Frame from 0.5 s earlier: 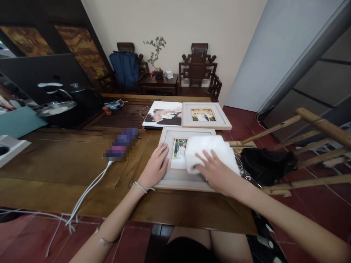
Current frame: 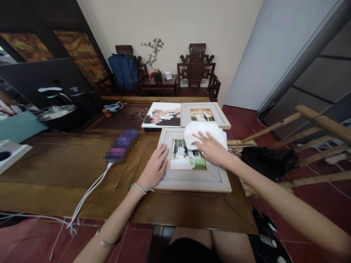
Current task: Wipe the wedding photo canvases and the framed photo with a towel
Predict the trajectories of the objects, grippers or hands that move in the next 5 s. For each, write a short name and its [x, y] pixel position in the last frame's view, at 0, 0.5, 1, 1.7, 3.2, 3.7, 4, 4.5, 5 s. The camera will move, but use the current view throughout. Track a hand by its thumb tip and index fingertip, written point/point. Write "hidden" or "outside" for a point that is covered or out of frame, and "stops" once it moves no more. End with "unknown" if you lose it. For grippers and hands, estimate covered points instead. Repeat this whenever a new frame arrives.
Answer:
white towel: [205, 137] [211, 172] [200, 133] [200, 164] [183, 162] [219, 144] [211, 134] [205, 178] [203, 130]
left hand: [168, 160]/[171, 149] [168, 159]/[171, 148] [169, 159]/[172, 148] [168, 159]/[172, 149] [155, 153]/[160, 140] [169, 160]/[172, 148] stops
right hand: [203, 149]/[192, 145] [208, 192]/[192, 187] [197, 145]/[189, 143] [201, 181]/[183, 177] [179, 179]/[169, 177] [215, 156]/[206, 152] [207, 148]/[197, 143] [201, 197]/[187, 192] [197, 143]/[188, 139]

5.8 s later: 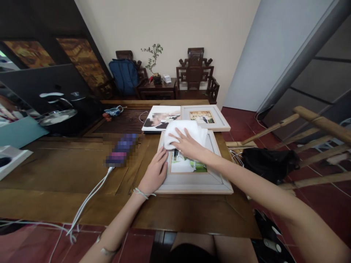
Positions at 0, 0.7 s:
white towel: [185, 136] [219, 155]
right hand: [180, 148]/[170, 146] [212, 168]/[208, 171]

